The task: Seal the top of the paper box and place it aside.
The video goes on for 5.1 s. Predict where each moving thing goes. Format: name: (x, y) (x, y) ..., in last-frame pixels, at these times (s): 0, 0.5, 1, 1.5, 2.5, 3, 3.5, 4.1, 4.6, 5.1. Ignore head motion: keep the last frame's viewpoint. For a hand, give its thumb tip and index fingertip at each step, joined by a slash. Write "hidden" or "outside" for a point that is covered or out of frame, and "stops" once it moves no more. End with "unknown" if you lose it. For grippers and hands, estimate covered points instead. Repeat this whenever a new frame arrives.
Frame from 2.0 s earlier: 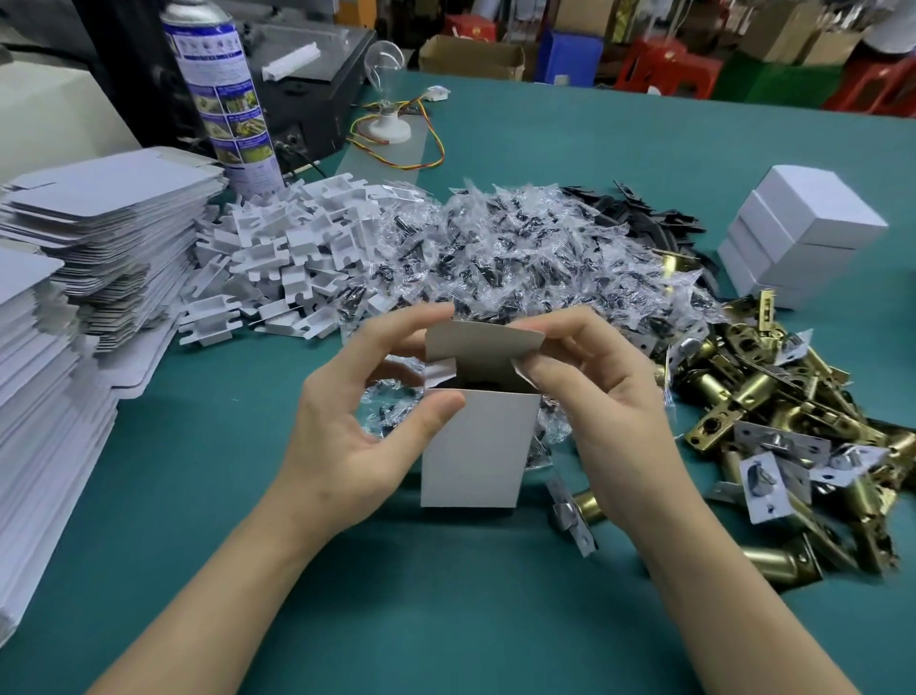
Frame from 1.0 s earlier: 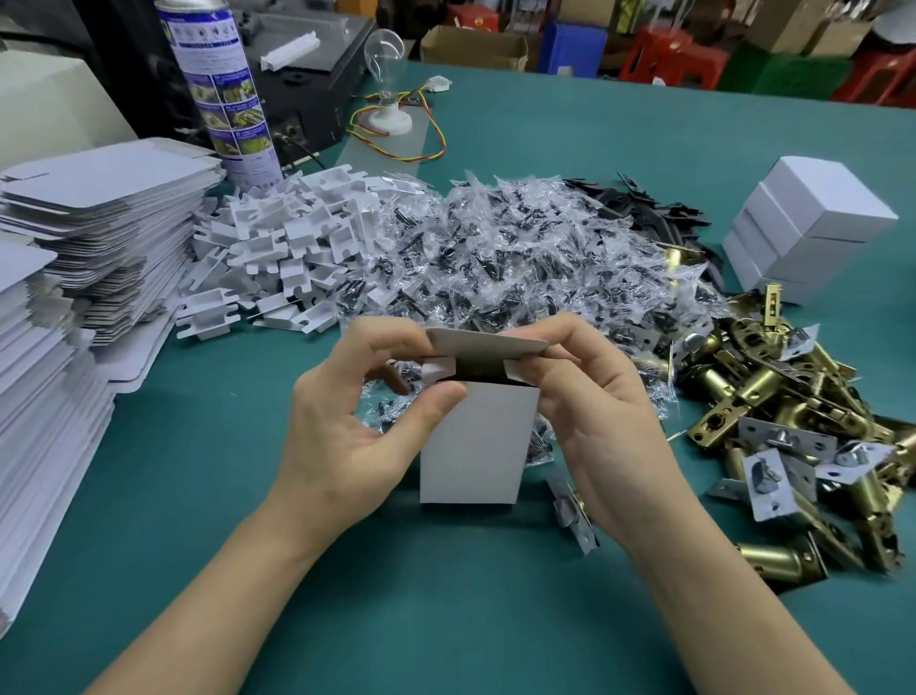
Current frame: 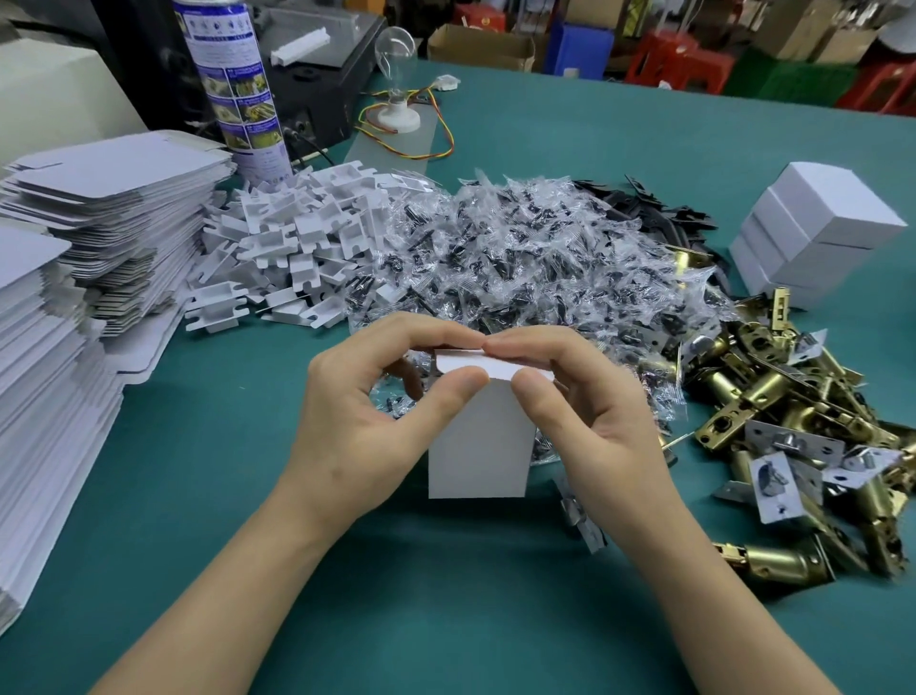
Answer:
small white paper box: (484, 427) (484, 427) (485, 430) (487, 429) (490, 428) (486, 426) (491, 421) (489, 404) (555, 273) (818, 147)
left hand: (472, 364)/(476, 337) (457, 364)/(476, 347) (450, 362)/(475, 353) (454, 364)/(473, 359) (492, 364)/(495, 349) (493, 355)/(506, 350) (483, 378)/(495, 355) (450, 361)/(457, 314) (415, 330)/(417, 269) (467, 371)/(494, 340)
right hand: (516, 365)/(487, 347) (521, 366)/(488, 349) (526, 367)/(491, 343) (544, 374)/(514, 352) (526, 385)/(513, 342) (529, 382)/(534, 359) (532, 382)/(523, 369) (509, 397)/(535, 331) (581, 299)/(578, 275) (852, 145)/(845, 141)

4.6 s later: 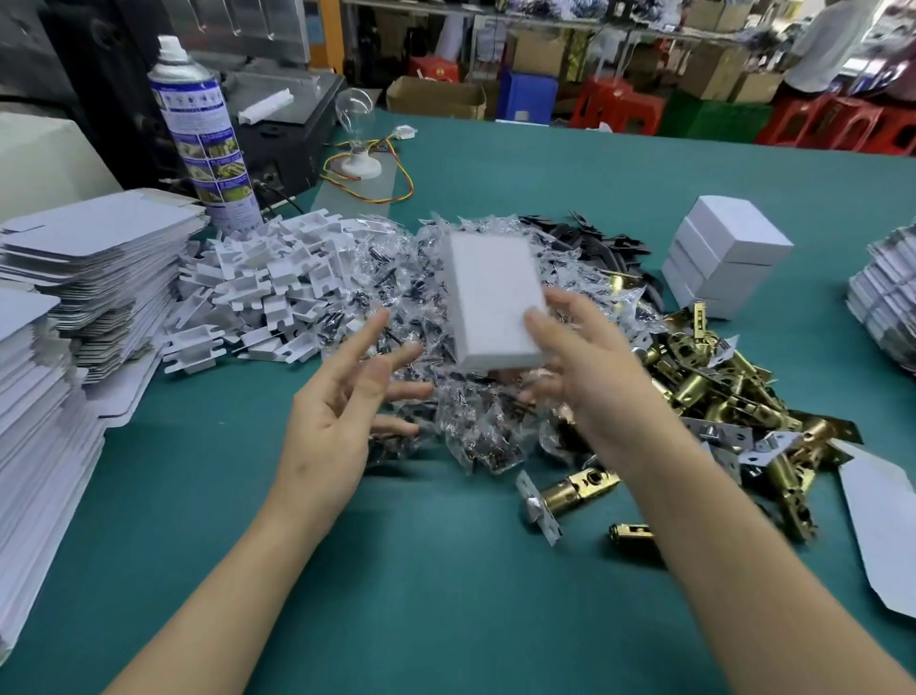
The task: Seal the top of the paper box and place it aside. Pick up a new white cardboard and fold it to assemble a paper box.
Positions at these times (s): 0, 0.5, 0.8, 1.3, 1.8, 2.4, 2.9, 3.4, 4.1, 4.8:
small white paper box: (495, 301) (704, 188) (744, 197) (734, 202) (735, 201) (748, 205) stops
white folding cardboard box: (97, 222) (97, 222) (97, 222) (97, 222) (97, 222) (97, 222) (97, 222) (118, 222) (196, 97) (447, 337)
left hand: (381, 356)/(380, 304) (429, 389)/(451, 361) (458, 390)/(482, 364) (437, 389)/(448, 357) (440, 385)/(448, 356) (420, 374)/(423, 345) (295, 260)/(256, 219) (166, 242)/(157, 200) (139, 115)/(156, 97) (425, 372)/(410, 317)
right hand: (522, 321)/(520, 301) (735, 184)/(731, 180) (796, 188)/(775, 179) (700, 221)/(786, 200) (719, 218)/(793, 184) (457, 286)/(475, 285) (446, 363)/(459, 356) (421, 398)/(417, 376) (474, 354)/(468, 340) (491, 328)/(490, 299)

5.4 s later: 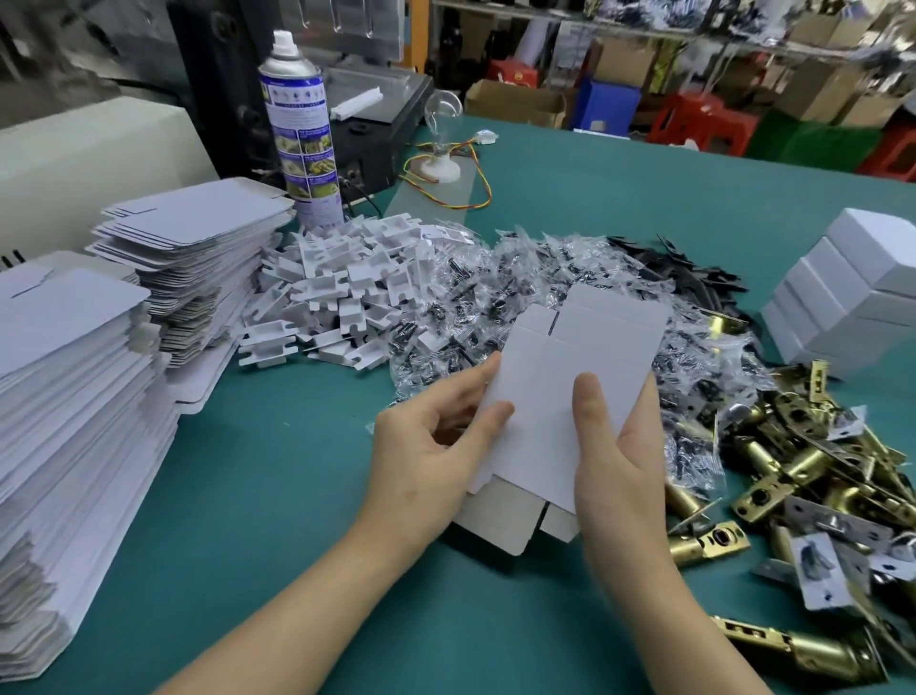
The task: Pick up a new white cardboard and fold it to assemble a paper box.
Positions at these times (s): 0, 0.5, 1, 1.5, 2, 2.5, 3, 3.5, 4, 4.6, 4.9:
white folding cardboard box: (561, 411) (545, 460) (554, 499) (519, 508) (493, 482) (505, 478) (491, 406) (502, 403) (531, 431) (531, 462) (536, 466)
left hand: (503, 407)/(500, 359) (568, 479)/(562, 406) (577, 527)/(578, 423) (528, 500)/(560, 450) (500, 459)/(529, 433) (514, 466)/(530, 409) (513, 388)/(486, 349) (493, 367)/(504, 358) (510, 401)/(494, 309) (505, 400)/(508, 385) (513, 409)/(513, 345)
right hand: (593, 371)/(602, 333) (588, 381)/(559, 372) (643, 358)/(594, 354) (653, 357)/(622, 418) (569, 451)/(587, 456) (583, 417)/(611, 355) (494, 421)/(518, 374) (515, 418)/(530, 381) (576, 371)/(593, 314) (563, 388)/(559, 394) (582, 377)/(600, 312)

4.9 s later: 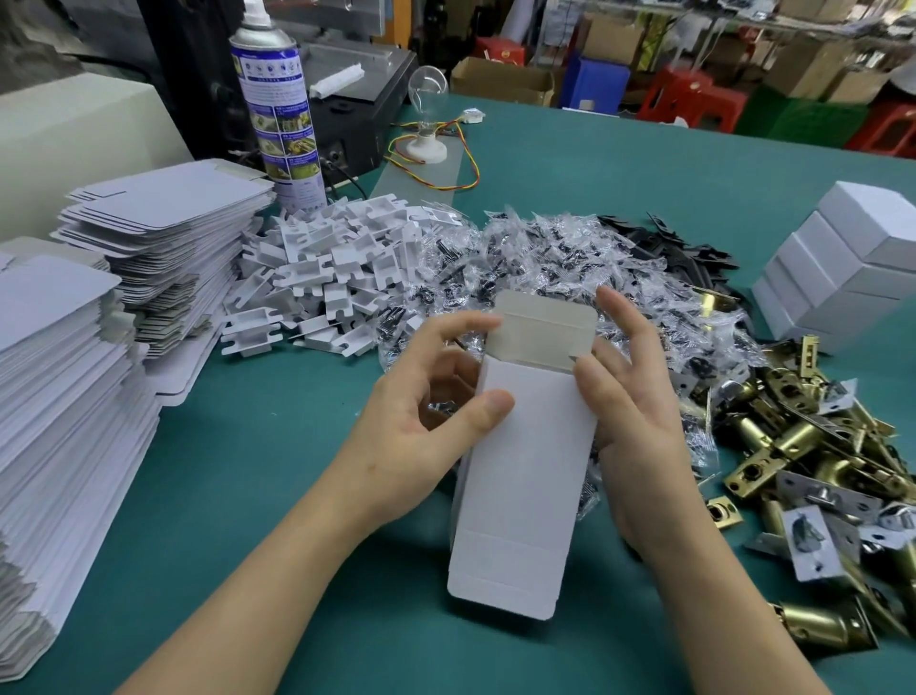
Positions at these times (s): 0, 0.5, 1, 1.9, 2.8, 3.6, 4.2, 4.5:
white folding cardboard box: (527, 447) (499, 479) (495, 480) (486, 461) (478, 472) (496, 476) (500, 485) (498, 491)
left hand: (504, 390)/(502, 326) (499, 392)/(519, 388) (501, 395)/(507, 402) (485, 365)/(495, 355) (474, 370)/(481, 378) (477, 375)/(505, 361) (490, 380)/(502, 370) (482, 382)/(498, 385)
right hand: (574, 356)/(591, 289) (556, 375)/(575, 348) (539, 391)/(555, 349) (556, 364)/(505, 356) (505, 398)/(509, 357) (502, 390)/(523, 355) (493, 405)/(536, 373) (491, 408)/(531, 398)

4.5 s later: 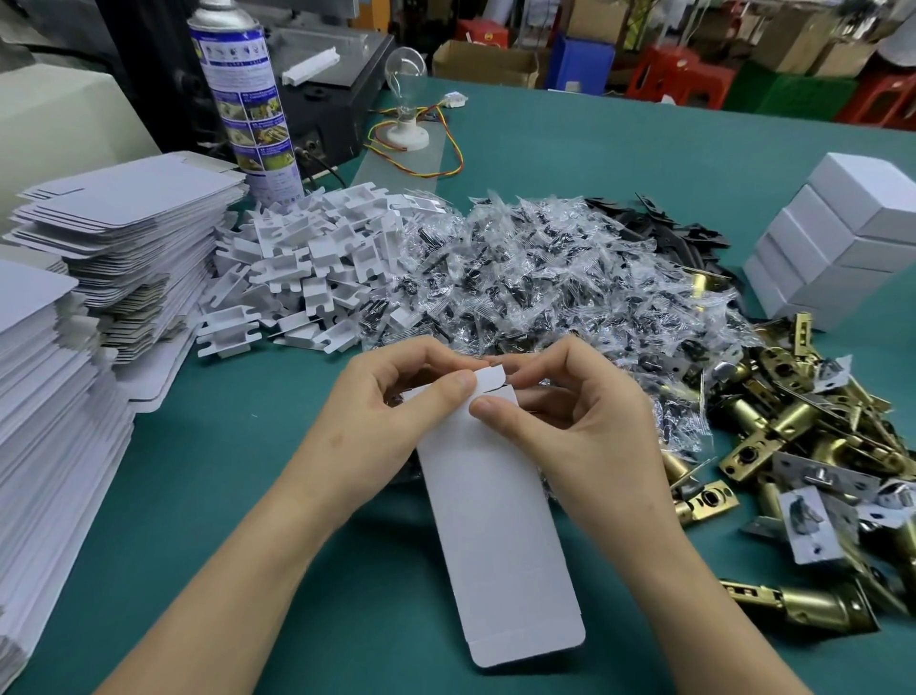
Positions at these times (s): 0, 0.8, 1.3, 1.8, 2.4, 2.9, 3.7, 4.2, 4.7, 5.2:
white folding cardboard box: (487, 487) (488, 499) (494, 488) (477, 409) (476, 405) (476, 410) (482, 408) (475, 413) (475, 415) (473, 388)
left hand: (467, 375)/(483, 377) (474, 375)/(469, 392) (470, 374)/(496, 370) (422, 331)/(452, 320) (432, 330)/(447, 325) (423, 335)/(460, 320) (417, 362)/(451, 293) (442, 310)/(450, 301) (453, 360)/(458, 296) (430, 347)/(451, 316)
right hand: (476, 402)/(518, 389) (469, 409)/(513, 401) (468, 419)/(495, 381) (436, 473)/(492, 349) (461, 457)/(481, 339) (459, 469)/(473, 345) (465, 471)/(482, 343) (455, 478)/(476, 346) (454, 478)/(478, 348) (458, 445)/(493, 322)

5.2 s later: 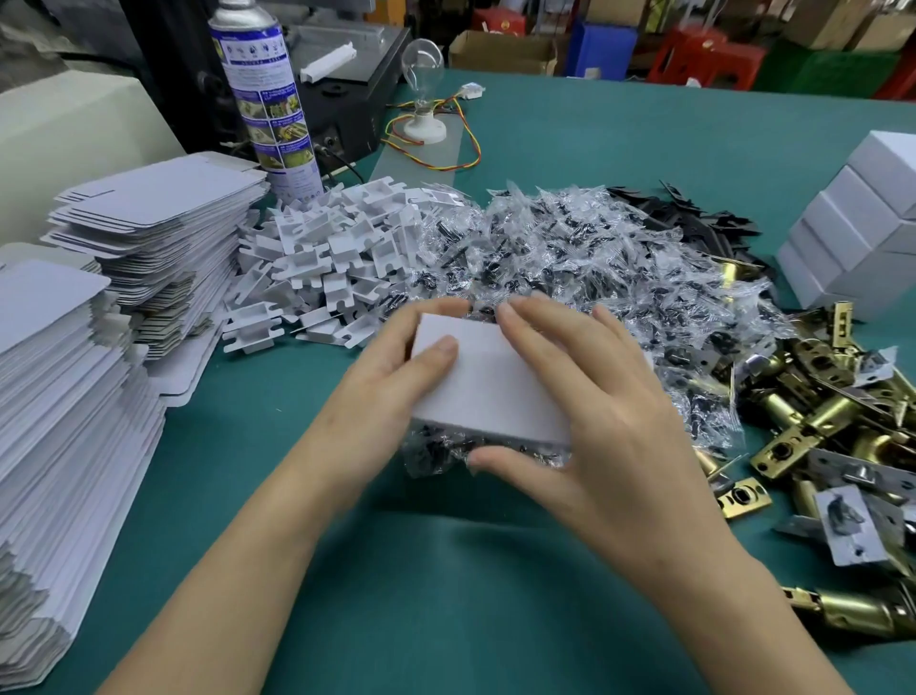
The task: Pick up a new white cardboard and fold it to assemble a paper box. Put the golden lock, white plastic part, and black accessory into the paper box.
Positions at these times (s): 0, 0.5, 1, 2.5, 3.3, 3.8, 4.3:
white folding cardboard box: (494, 383) (484, 370) (559, 353) (550, 472) (565, 481) (555, 457) (552, 455)
golden door latch: (736, 500) (736, 500) (736, 500) (736, 500) (718, 514) (719, 518) (773, 343)
left hand: (451, 342)/(471, 310) (463, 359)/(503, 355) (505, 381)/(502, 301) (482, 484)/(501, 442) (502, 501)/(517, 451) (507, 475)/(519, 424) (511, 479)/(518, 422)
right hand: (479, 440)/(514, 315) (494, 413)/(537, 300) (524, 369)/(573, 309) (617, 421)/(610, 425) (718, 516)/(706, 470) (739, 530)/(732, 490) outside/(866, 273)

